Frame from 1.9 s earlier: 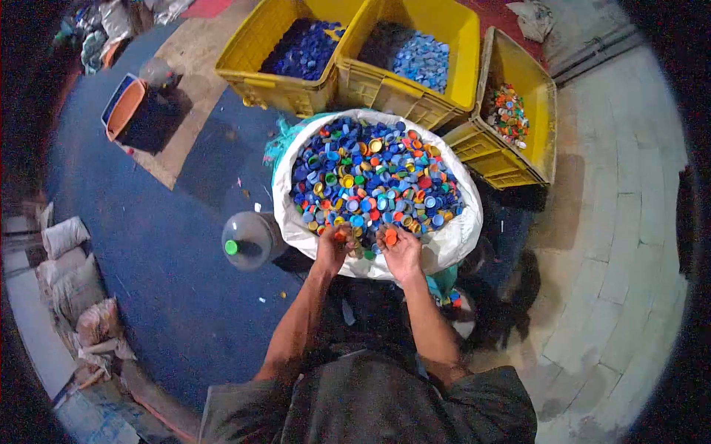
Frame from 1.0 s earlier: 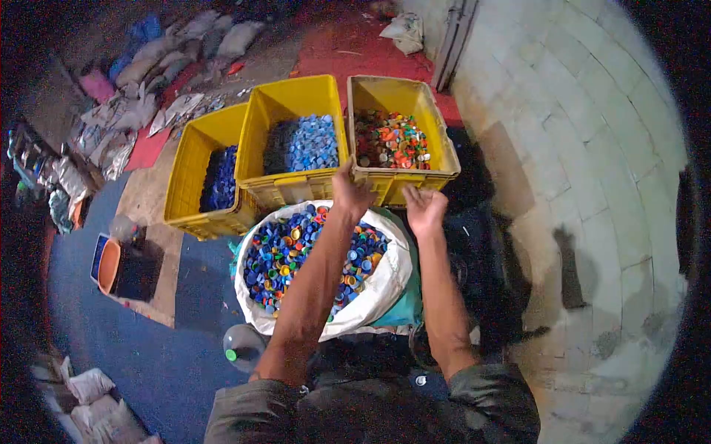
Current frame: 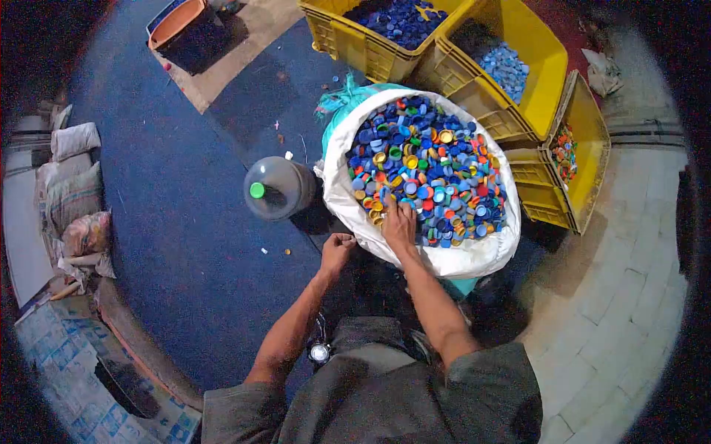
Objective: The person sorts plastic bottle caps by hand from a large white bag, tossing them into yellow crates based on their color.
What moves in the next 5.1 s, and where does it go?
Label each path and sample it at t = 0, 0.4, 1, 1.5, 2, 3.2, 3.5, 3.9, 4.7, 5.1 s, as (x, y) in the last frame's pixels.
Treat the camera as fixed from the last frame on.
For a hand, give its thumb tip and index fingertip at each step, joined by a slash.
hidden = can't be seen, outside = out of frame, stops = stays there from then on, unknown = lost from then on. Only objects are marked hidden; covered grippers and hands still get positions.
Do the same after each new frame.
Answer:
handful of gold and yellow bottle caps: hidden hidden (426, 253) (414, 256) (390, 231) (416, 253) (415, 253) (436, 258) hidden hidden
handful of gold bottle caps: hidden hidden (371, 216) (372, 218) (351, 230) (371, 219) (378, 220) (393, 228) hidden hidden
left hand: (353, 241)/(350, 238) (360, 231)/(355, 228) (374, 218)/(362, 206) (375, 215)/(360, 205) (350, 220)/(354, 217) (378, 215)/(364, 217) (385, 210)/(372, 217) (398, 221)/(394, 217) (615, 190)/(613, 198) (429, 172)/(434, 179)
right hand: (389, 216)/(388, 198) (380, 211)/(372, 192) (435, 246)/(431, 243) (418, 247)/(417, 246) (390, 237)/(394, 227) (416, 248)/(418, 249) (417, 246)/(418, 248) (443, 251)/(442, 244) (607, 250)/(605, 240) (496, 252)/(501, 245)

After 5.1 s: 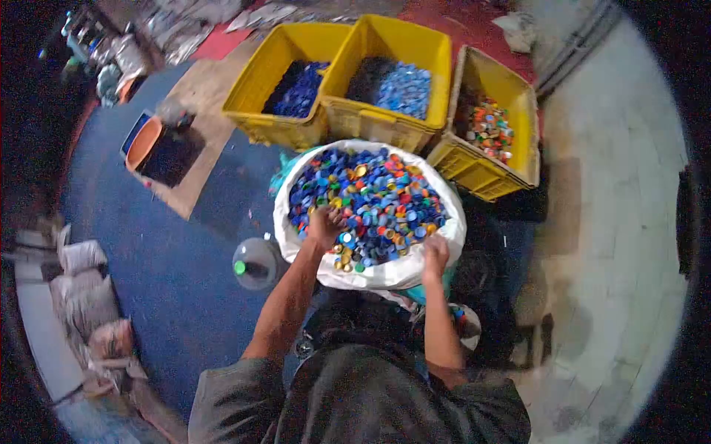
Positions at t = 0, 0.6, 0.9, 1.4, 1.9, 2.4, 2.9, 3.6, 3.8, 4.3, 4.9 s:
handful of gold bottle caps: hidden hidden hidden (372, 252) (367, 268) (350, 259) (345, 252) (375, 270) (375, 267) (391, 261) (428, 264)
handful of gold bottle caps: hidden hidden hidden (334, 263) (338, 254) (317, 270) (316, 274) (344, 253) (346, 253) (345, 261) (401, 234)
left hand: (330, 204)/(335, 207) (321, 284)/(321, 284) (323, 283)/(321, 282) (341, 268)/(329, 265) (347, 261)/(331, 258) (314, 266)/(317, 264) (321, 269)/(318, 270) (344, 261)/(338, 245) (346, 256)/(341, 242) (346, 252)/(350, 254) (409, 222)/(414, 227)
right hand: (426, 241)/(431, 233) (341, 264)/(335, 256) (337, 264)/(331, 258) (366, 256)/(371, 245) (376, 259)/(373, 256) (348, 266)/(346, 256) (345, 262)/(341, 254) (376, 271)/(382, 262) (376, 268)/(381, 259) (397, 255)/(397, 250) (440, 257)/(435, 252)

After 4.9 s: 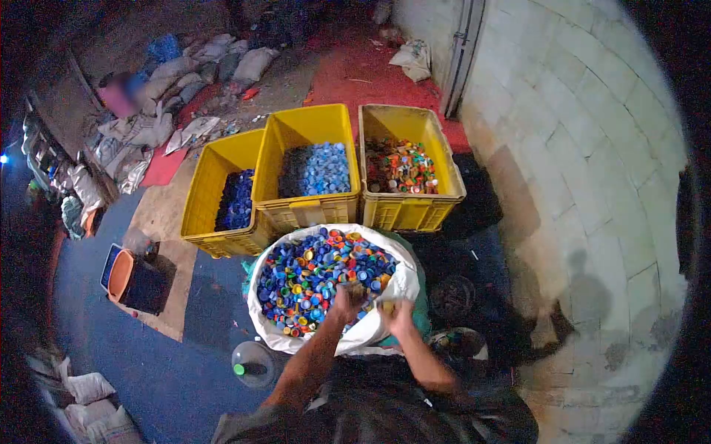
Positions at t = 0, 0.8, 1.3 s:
left hand: (357, 281)/(363, 282) (276, 332)/(280, 337) (290, 349)/(292, 350)
right hand: (395, 297)/(390, 295) (373, 314)/(375, 305) (321, 323)/(319, 311)

